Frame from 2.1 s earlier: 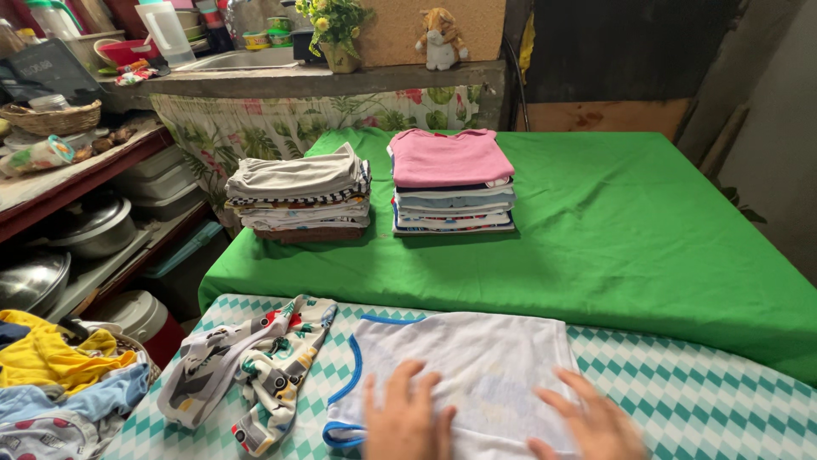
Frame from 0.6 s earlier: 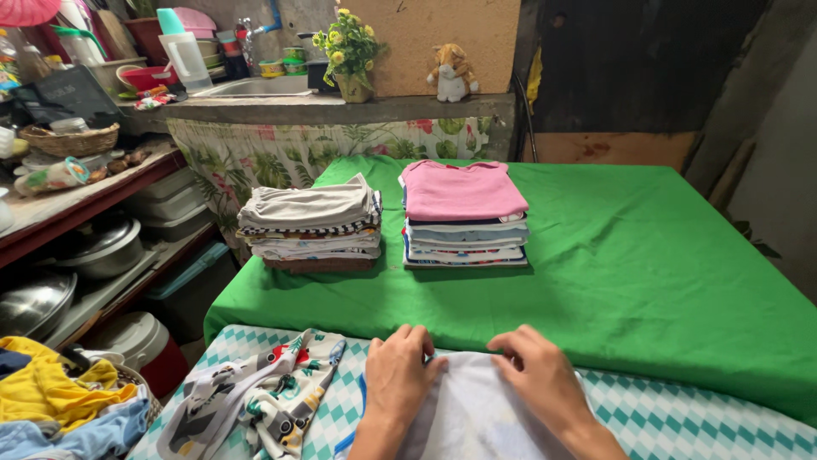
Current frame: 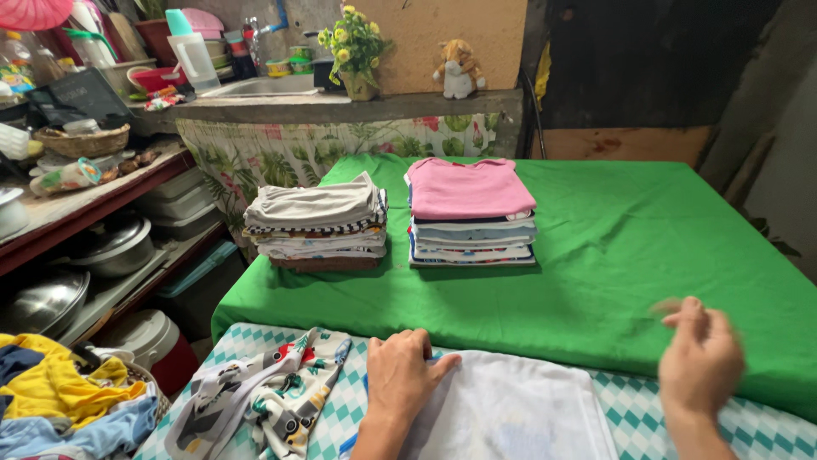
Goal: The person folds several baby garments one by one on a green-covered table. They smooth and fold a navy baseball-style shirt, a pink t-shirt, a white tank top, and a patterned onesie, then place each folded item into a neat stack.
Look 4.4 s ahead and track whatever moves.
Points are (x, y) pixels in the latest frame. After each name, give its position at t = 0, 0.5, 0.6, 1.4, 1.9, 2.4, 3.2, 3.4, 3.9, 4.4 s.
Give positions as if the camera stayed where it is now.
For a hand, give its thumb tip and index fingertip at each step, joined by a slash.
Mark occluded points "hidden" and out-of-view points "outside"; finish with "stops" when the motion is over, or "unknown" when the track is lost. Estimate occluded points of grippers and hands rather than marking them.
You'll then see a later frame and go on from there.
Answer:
white tank top with blue trim: (483, 411) (474, 414) (474, 416) (482, 419) (488, 416) (483, 415) (476, 420) (477, 425) (488, 456) (487, 458)
left hand: (454, 360)/(429, 356) (451, 344)/(437, 352) (452, 356)/(434, 362) (451, 359)/(437, 355) (456, 352)/(447, 352) (470, 340)/(452, 329) (388, 349)/(381, 339) (385, 364)/(386, 344) (400, 414)/(410, 391) outside
right hand: (671, 304)/(665, 316) (541, 375)/(541, 355) (543, 378)/(547, 357) (558, 372)/(557, 359) (560, 378)/(559, 370) (570, 364)/(574, 359) (574, 366)/(576, 357) (581, 382)/(582, 372) outside/(588, 450) outside

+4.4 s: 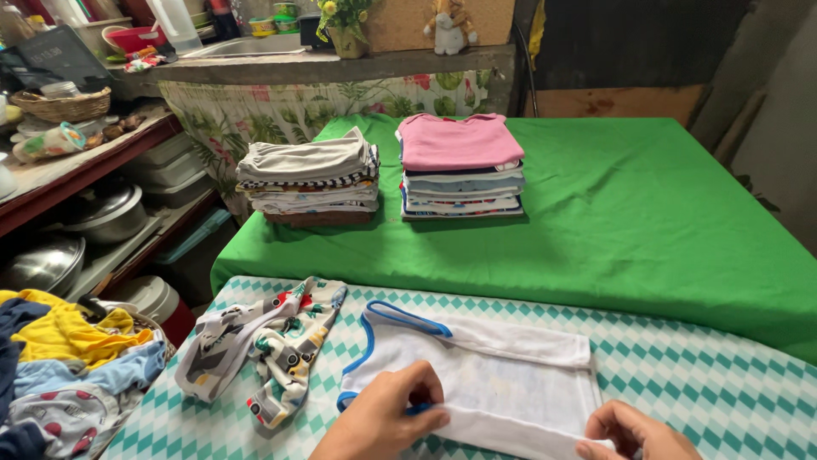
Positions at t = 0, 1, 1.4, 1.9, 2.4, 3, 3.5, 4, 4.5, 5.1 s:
white tank top with blue trim: (472, 379) (473, 365) (480, 362) (486, 366) (467, 366) (399, 367) (403, 348) (472, 342) (483, 348) (483, 372)
left hand: (445, 422)/(432, 405) (445, 295)/(445, 312) (448, 305)/(434, 297) (472, 335)/(467, 317) (578, 426)/(569, 423) (335, 358)/(313, 348) (389, 318)/(374, 306) (423, 291)/(414, 309) (426, 357)/(412, 368) (437, 382)/(426, 378)
right hand: (583, 444)/(601, 438) (572, 315)/(577, 309) (570, 339)/(577, 333) (575, 329)/(585, 321) (558, 318)/(567, 312) (379, 300)/(383, 288) (382, 411)/(376, 397) (529, 323)/(530, 313) (533, 380)/(550, 345) (432, 314)/(443, 298)

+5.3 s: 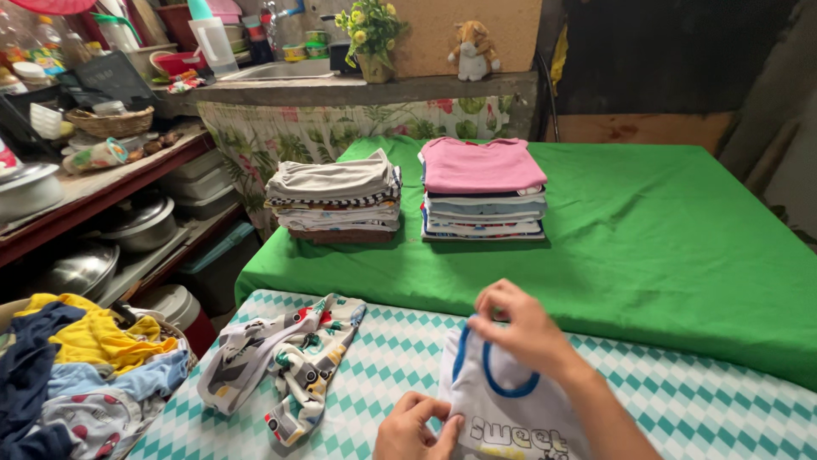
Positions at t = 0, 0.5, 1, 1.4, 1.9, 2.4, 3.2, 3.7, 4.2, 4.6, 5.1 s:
white tank top with blue trim: (506, 402) (495, 397) (488, 381) (500, 387) (523, 396) (518, 404) (512, 346) (472, 116) (466, 168) (468, 162) (473, 160)
left hand: (456, 420)/(448, 410) (446, 415)/(424, 397) (447, 402)/(422, 383) (476, 395)/(450, 351) (518, 349)/(518, 322) (558, 334)/(557, 327) (437, 317)/(429, 324) (432, 117)/(427, 113) (434, 166)/(421, 178) (434, 165)/(429, 170) (438, 157)/(426, 162)
right hand: (473, 321)/(487, 324) (437, 310)/(455, 309) (480, 392)/(503, 340) (495, 426)/(528, 364) (580, 424)/(594, 432) (571, 423)/(576, 395) (570, 334)/(584, 336) (514, 104)/(512, 103) (499, 165)/(501, 156) (509, 163)/(523, 169) (514, 154)/(524, 162)

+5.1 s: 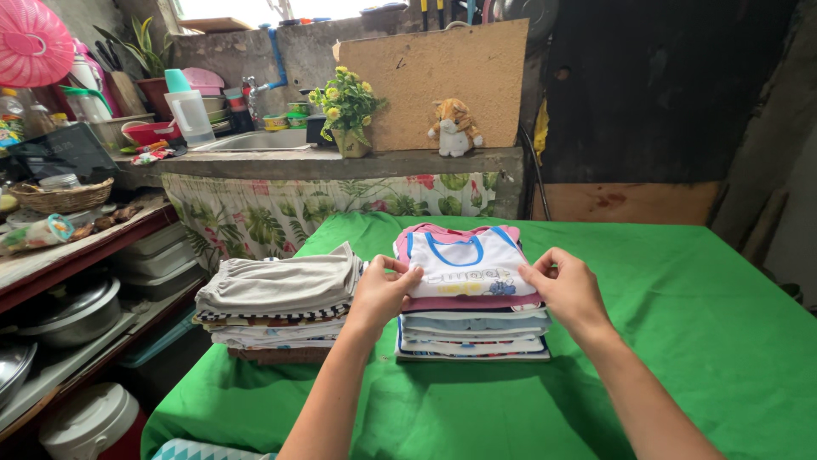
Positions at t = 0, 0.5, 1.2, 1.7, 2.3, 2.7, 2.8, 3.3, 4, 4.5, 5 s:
white tank top with blue trim: (466, 263) (457, 212) (462, 268) stops
left hand: (421, 270)/(407, 272) (406, 181)/(394, 178) (418, 281)/(396, 268) (419, 260)/(397, 236) (422, 258)/(405, 246) (379, 322)/(367, 298) (391, 386)/(381, 360) outside outside outside outside
right hand: (519, 268)/(533, 278) (509, 182)/(519, 190) (519, 285)/(519, 275) (504, 264)/(509, 258) (477, 256)/(481, 244) (543, 303)/(531, 290) (525, 365)/(513, 361) outside outside outside outside

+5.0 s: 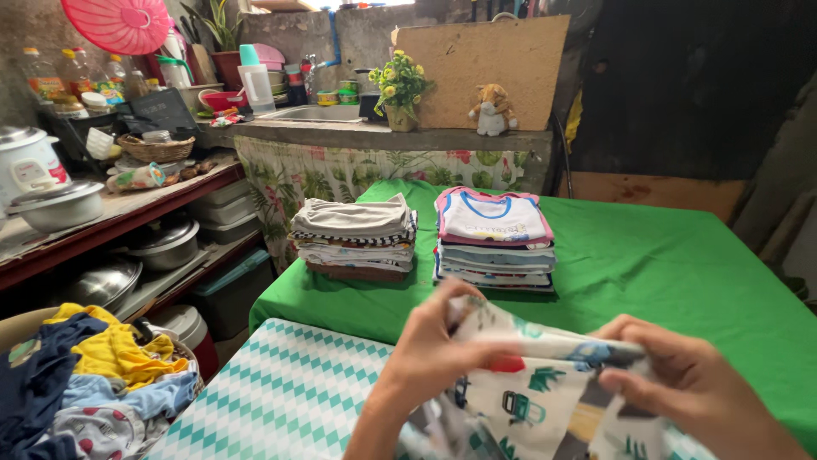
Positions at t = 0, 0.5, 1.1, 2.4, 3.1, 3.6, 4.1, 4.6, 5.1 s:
vehicle-print sleeveless top: (543, 390) (554, 256) (503, 414) (502, 415) (508, 421) (512, 418) (512, 418) (512, 411) (507, 420)
left hand: (489, 345)/(477, 318) (390, 243)/(395, 224) (337, 402)/(371, 381) outside (476, 443)/(460, 431) (487, 457)/(463, 408) (483, 420)/(462, 372) (477, 336)/(472, 333) (541, 444)/(548, 422)
right hand: (609, 379)/(604, 370) (735, 268)/(751, 259) outside/(632, 450) outside outside outside/(636, 450) outside/(608, 416) (616, 366)/(620, 359) (647, 395)/(661, 399)

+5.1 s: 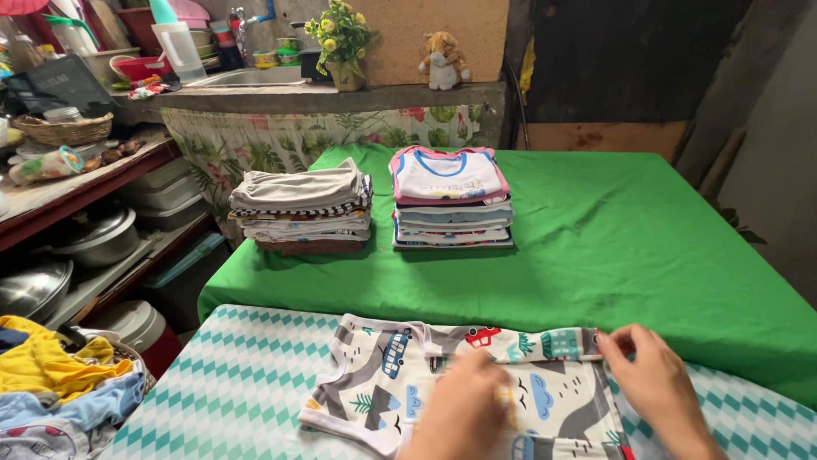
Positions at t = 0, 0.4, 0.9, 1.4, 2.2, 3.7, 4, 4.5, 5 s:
vehicle-print sleeveless top: (466, 383) (471, 393) (477, 394) (447, 398) (416, 375) (477, 348) (470, 402) stops
left hand: (499, 403)/(505, 381) (520, 382)/(508, 346) (616, 455)/(611, 448) (398, 402)/(385, 396) (466, 457)/(458, 442) (405, 372)/(394, 367) (386, 421)/(379, 430) (398, 424)/(405, 436) (387, 416)/(387, 425)
right hand: (600, 341)/(612, 344) (588, 346)/(611, 358) (594, 342)/(614, 336) (432, 308)/(441, 276) (480, 338)/(495, 335) (547, 380)/(541, 370) (515, 397)/(515, 391) (420, 328)/(422, 321) (439, 311)/(440, 306)

